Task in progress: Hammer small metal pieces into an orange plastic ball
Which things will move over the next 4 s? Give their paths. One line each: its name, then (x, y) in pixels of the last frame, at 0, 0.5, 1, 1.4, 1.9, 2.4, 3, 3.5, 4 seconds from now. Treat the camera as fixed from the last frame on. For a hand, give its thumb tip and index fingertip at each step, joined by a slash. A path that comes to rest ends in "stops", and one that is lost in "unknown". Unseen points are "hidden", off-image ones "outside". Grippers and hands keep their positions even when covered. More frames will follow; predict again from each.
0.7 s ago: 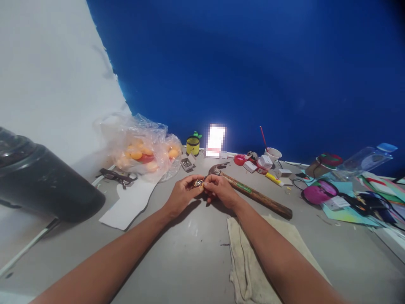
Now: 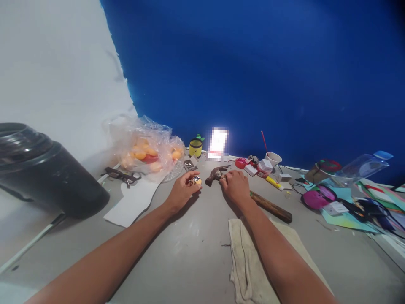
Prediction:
orange plastic ball with metal studs: (196, 181) (194, 180) (193, 181) (195, 182) (182, 162) hidden hidden hidden hidden
claw hammer with wooden handle: (248, 193) (245, 186) (238, 187) (246, 186) (249, 193) stops
left hand: (202, 186)/(201, 174) (200, 185)/(199, 176) (200, 187)/(201, 179) (201, 186)/(200, 178) (190, 165)/(188, 169) (188, 168)/(187, 168) (186, 162)/(190, 164) (204, 184)/(201, 184) (203, 185)/(198, 189)
right hand: (222, 180)/(226, 179) (219, 173)/(223, 170) (215, 174)/(216, 168) (217, 175)/(219, 167) (222, 176)/(224, 175) (221, 177)/(223, 174) (221, 177)/(222, 175) (203, 182)/(201, 182) (204, 186)/(203, 190)

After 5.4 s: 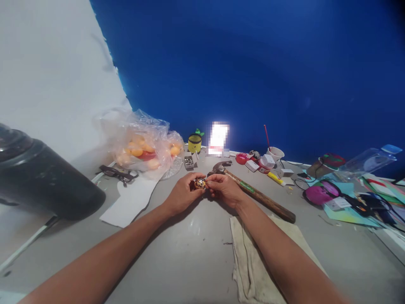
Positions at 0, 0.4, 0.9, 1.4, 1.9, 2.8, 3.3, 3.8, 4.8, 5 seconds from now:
orange plastic ball with metal studs: (200, 183) (200, 183) (202, 185) (203, 186) (203, 186) (199, 182) (193, 175) (191, 176) stops
claw hammer with wooden handle: (251, 191) (251, 191) (251, 191) (251, 191) (251, 191) (251, 191) (250, 192) (242, 179) stops
left hand: (204, 191)/(206, 178) (204, 191)/(208, 179) (204, 191)/(209, 181) (204, 190)/(210, 183) (206, 192)/(209, 184) (205, 183)/(204, 177) (198, 179)/(198, 171) (197, 181)/(196, 173) stops
right hand: (206, 183)/(207, 183) (206, 184)/(208, 184) (206, 185)/(209, 185) (207, 188)/(210, 186) (205, 189)/(212, 184) (211, 173)/(214, 178) (223, 176)/(227, 173) (218, 170)/(218, 167) stops

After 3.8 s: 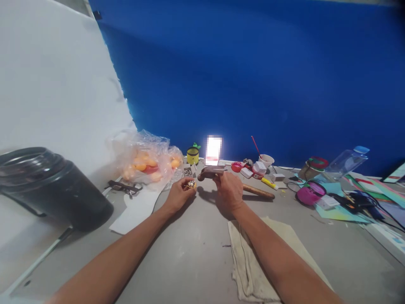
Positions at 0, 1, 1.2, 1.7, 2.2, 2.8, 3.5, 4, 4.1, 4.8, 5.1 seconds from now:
orange plastic ball with metal studs: (190, 185) (188, 185) (190, 186) (192, 182) (195, 185) (196, 191) (213, 195) (199, 192) (195, 190) hidden hidden
claw hammer with wooden handle: (236, 185) (235, 184) (236, 184) (244, 194) (246, 196) stops
left hand: (196, 189)/(195, 182) (198, 191)/(195, 182) (197, 191)/(195, 182) (196, 186)/(196, 176) (194, 185)/(199, 179) (199, 199)/(204, 182) (207, 205)/(208, 184) (203, 198)/(204, 189) (198, 194)/(199, 186) (191, 174)/(190, 173) unknown
right hand: (215, 178)/(216, 176) (212, 179)/(211, 177) (213, 178)/(212, 176) (222, 180)/(220, 173) (222, 183)/(222, 180) (216, 182)/(213, 183) (219, 184)/(212, 182) (214, 185)/(210, 184) (217, 181)/(213, 182) (220, 178)/(217, 179) (219, 179)/(215, 179)

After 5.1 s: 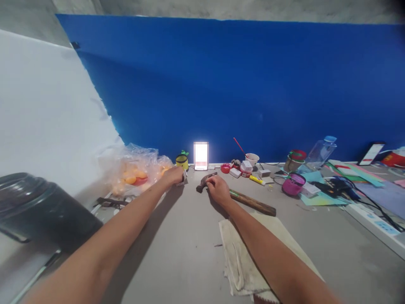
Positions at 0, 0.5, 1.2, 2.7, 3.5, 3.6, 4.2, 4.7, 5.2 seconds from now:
orange plastic ball with metal studs: hidden hidden (185, 203) (189, 192) stops
right hand: (209, 182)/(205, 183) (208, 183)/(204, 184) (190, 194)/(191, 195) (196, 191)/(198, 192) (195, 193)/(197, 193) (194, 193)/(197, 193) (193, 195)/(196, 195) stops

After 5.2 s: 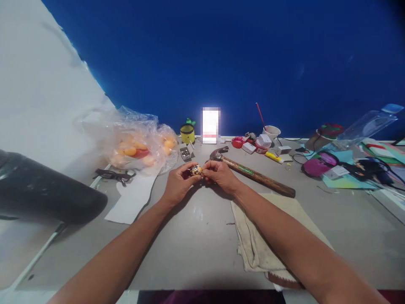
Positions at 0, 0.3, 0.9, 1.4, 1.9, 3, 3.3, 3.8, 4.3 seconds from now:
claw hammer with wooden handle: (251, 173) (251, 173) (251, 173) (251, 173) (251, 173) (251, 173) (249, 173) (239, 162) (237, 163)
left hand: (203, 176)/(200, 167) (202, 176)/(200, 167) (203, 177)/(200, 167) (206, 176)/(205, 167) (207, 178)/(209, 169) (196, 170)/(199, 165) (200, 178)/(197, 165) (197, 174)/(193, 167) (198, 176)/(194, 172)
right hand: (199, 172)/(203, 172) (198, 172)/(203, 173) (198, 172)/(202, 173) (201, 168)/(206, 170) (205, 161)/(209, 171) (216, 159)/(217, 158) (221, 164)/(227, 161) (215, 155)/(217, 151) (209, 158)/(208, 155)

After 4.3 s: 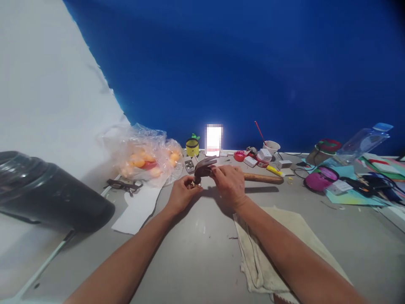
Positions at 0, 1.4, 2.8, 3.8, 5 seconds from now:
claw hammer with wooden handle: (239, 176) (246, 185) stops
left hand: (202, 188)/(199, 183) (192, 165)/(193, 166) (202, 182)/(198, 190) (207, 187)/(205, 173) (210, 190)/(210, 181)
right hand: (213, 170)/(212, 167) (217, 177)/(217, 172) (203, 186)/(203, 187) (206, 179)/(208, 181) (204, 186)/(208, 187)

